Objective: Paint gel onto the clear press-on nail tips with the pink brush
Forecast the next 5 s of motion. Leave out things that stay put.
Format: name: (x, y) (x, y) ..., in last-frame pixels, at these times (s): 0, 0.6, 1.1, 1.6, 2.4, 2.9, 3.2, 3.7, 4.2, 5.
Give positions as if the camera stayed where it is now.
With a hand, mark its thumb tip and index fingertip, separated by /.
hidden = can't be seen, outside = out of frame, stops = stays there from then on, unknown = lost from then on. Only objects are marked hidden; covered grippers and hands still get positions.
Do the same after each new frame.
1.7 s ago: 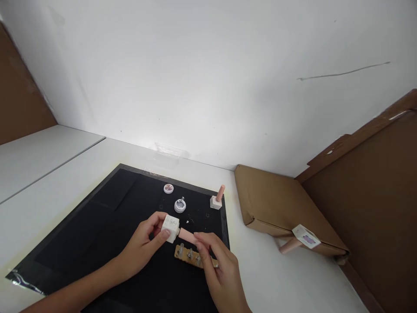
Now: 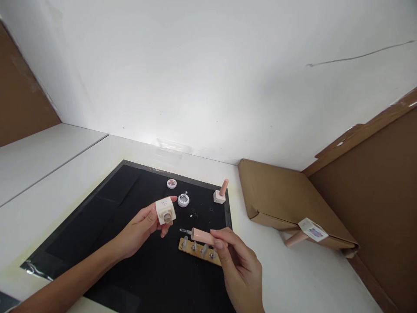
white square gel bottle: (166, 210) (168, 211) (168, 205) (169, 195) (172, 190) stops
pink gel brush cap: (204, 237) (206, 237) (210, 235) (218, 230) (218, 225) (226, 223) (228, 223) (226, 223) (223, 223) (229, 217)
clear nail tip on a metal peg: (185, 241) (185, 241) (185, 241) (185, 241) (185, 241) (188, 243) (187, 245) (187, 240) (187, 237) (171, 204)
left hand: (158, 206)/(176, 197) (161, 211)/(173, 193) (167, 207)/(170, 189) (169, 195)/(168, 188) (169, 188)/(169, 184) (185, 249)/(187, 243) (185, 259)/(187, 240) (187, 242)/(186, 248) (187, 239)/(187, 246) (170, 207)/(175, 209)
right hand: (216, 236)/(208, 236) (217, 237)/(209, 236) (222, 235)/(213, 234) (229, 231)/(220, 227) (230, 226)/(220, 223) (239, 224)/(230, 222) (240, 225)/(231, 223) (239, 225)/(230, 223) (234, 224)/(225, 221) (240, 217)/(230, 215)

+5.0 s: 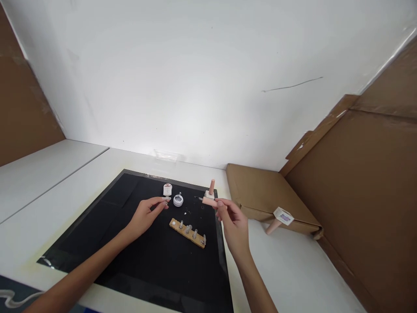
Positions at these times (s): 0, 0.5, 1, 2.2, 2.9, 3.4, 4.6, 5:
pink gel brush cap: (211, 203) (241, 166) (236, 167) (231, 173) (226, 179) (228, 185) (215, 173) (213, 178)
clear nail tip on a metal peg: (167, 200) (187, 172) (199, 183) (197, 179) (198, 178) (197, 179) (193, 187) (196, 186)
left hand: (166, 202)/(170, 204) (186, 174)/(191, 176) (198, 185)/(203, 187) (196, 180)/(200, 183) (196, 179)/(201, 182) (196, 179)/(200, 183) (196, 188)/(196, 188) (198, 189)/(197, 189)
right hand: (218, 201)/(213, 202) (239, 159)/(241, 161) (238, 163)/(227, 164) (224, 176)/(221, 171) (222, 182)/(216, 177) (225, 189)/(219, 192) (210, 168)/(207, 175) (207, 173)/(203, 180)

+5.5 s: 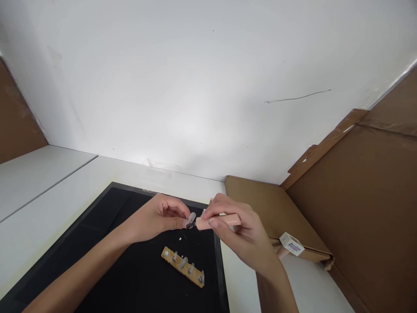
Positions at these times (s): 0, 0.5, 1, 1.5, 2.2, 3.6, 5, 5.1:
pink gel brush cap: (217, 222) (218, 217) (221, 208) (229, 225) (235, 228) (228, 233) (232, 243) (231, 231)
clear nail tip on a metal peg: (191, 220) (192, 223) (193, 225) (195, 227) (195, 232) (197, 235) (197, 236) (195, 239)
left hand: (192, 224)/(192, 225) (186, 218)/(192, 230) (185, 218)/(196, 226) (186, 223)/(196, 229) (184, 224)/(196, 232) (184, 227)/(194, 235) (182, 231)/(193, 237) (180, 230)/(192, 237)
right hand: (210, 211)/(204, 222) (210, 208)/(205, 220) (213, 203)/(207, 215) (216, 214)/(212, 228) (221, 216)/(219, 228) (215, 224)/(212, 232) (216, 232)/(215, 242) (216, 222)/(213, 228)

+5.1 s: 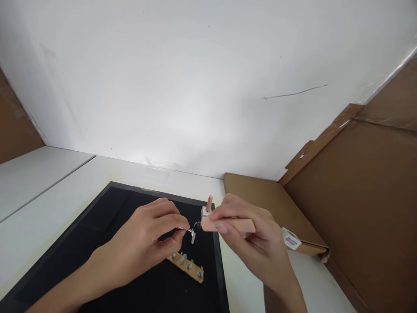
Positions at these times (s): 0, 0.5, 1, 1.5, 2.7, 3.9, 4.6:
pink gel brush cap: (227, 225) (235, 229) (233, 233) (227, 238) (224, 230) stops
clear nail tip on a metal peg: (193, 235) (191, 223) (188, 218) (187, 215) (189, 212) (192, 219) (191, 219)
left hand: (178, 226)/(189, 233) (178, 224)/(190, 231) (180, 219)/(187, 225) (182, 219)/(187, 225) (186, 216)/(187, 224) (186, 220)/(187, 229) (187, 221)/(187, 231)
right hand: (213, 217)/(210, 223) (222, 225)/(215, 217) (219, 227)/(210, 224) (217, 226)/(207, 233) (215, 220)/(204, 228) (215, 223)/(203, 225) (213, 223)/(202, 224)

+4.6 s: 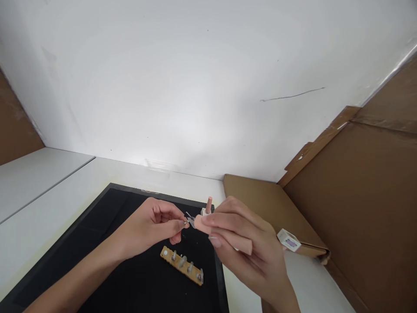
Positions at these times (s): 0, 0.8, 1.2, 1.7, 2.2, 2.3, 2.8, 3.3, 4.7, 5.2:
pink gel brush cap: (222, 234) (232, 239) (235, 249) (234, 237) (228, 250) (235, 251) (228, 240) (225, 241) (232, 228) (238, 249)
clear nail tip on a metal peg: (190, 221) (189, 222) (189, 224) (189, 226) (187, 232) (187, 232) (188, 233) (192, 234) (198, 240) (196, 241)
left hand: (186, 223)/(186, 234) (186, 222)/(190, 232) (188, 220)/(189, 236) (188, 221)/(191, 236) (189, 222)/(191, 238) (189, 223)/(191, 239) (188, 223)/(191, 239) (189, 224)/(192, 240) (189, 238)/(197, 247) (192, 240)/(197, 250)
right hand: (213, 226)/(201, 227) (219, 227)/(211, 239) (220, 232)/(213, 247) (219, 229)/(209, 234) (217, 237)/(208, 249) (217, 235)/(209, 249) (214, 234)/(205, 236) (213, 231)/(208, 246) (220, 222)/(213, 234) (218, 232)/(217, 250)

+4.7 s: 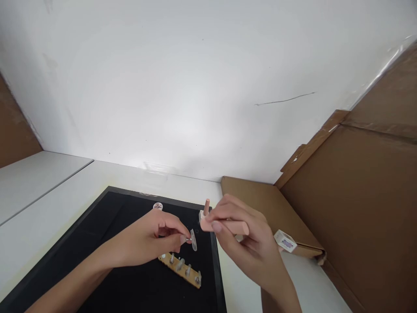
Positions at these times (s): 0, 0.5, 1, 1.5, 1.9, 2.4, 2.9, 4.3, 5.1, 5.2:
pink gel brush cap: (223, 225) (228, 244) (224, 247) (219, 238) (219, 251) (213, 230) (218, 222) (221, 242) (226, 204) (229, 205)
clear nail tip on a metal peg: (193, 240) (191, 240) (190, 244) (190, 249) (190, 247) (192, 252) (189, 245) (182, 236) (186, 243) (188, 243)
left hand: (184, 238)/(192, 247) (187, 239)/(192, 249) (192, 245)/(190, 256) (191, 246)/(191, 258) (188, 246)/(189, 257) (185, 246)/(190, 259) (186, 243)/(190, 253) (192, 238)/(181, 254) (192, 236)/(191, 253) (191, 236)/(192, 248)
right hand: (212, 221)/(205, 231) (210, 229)/(208, 246) (210, 233)/(206, 248) (207, 232)/(201, 243) (205, 236)/(204, 255) (202, 224)/(201, 239) (208, 219)/(203, 232) (207, 228)/(200, 239) (218, 193)/(213, 210) (222, 193)/(215, 211)

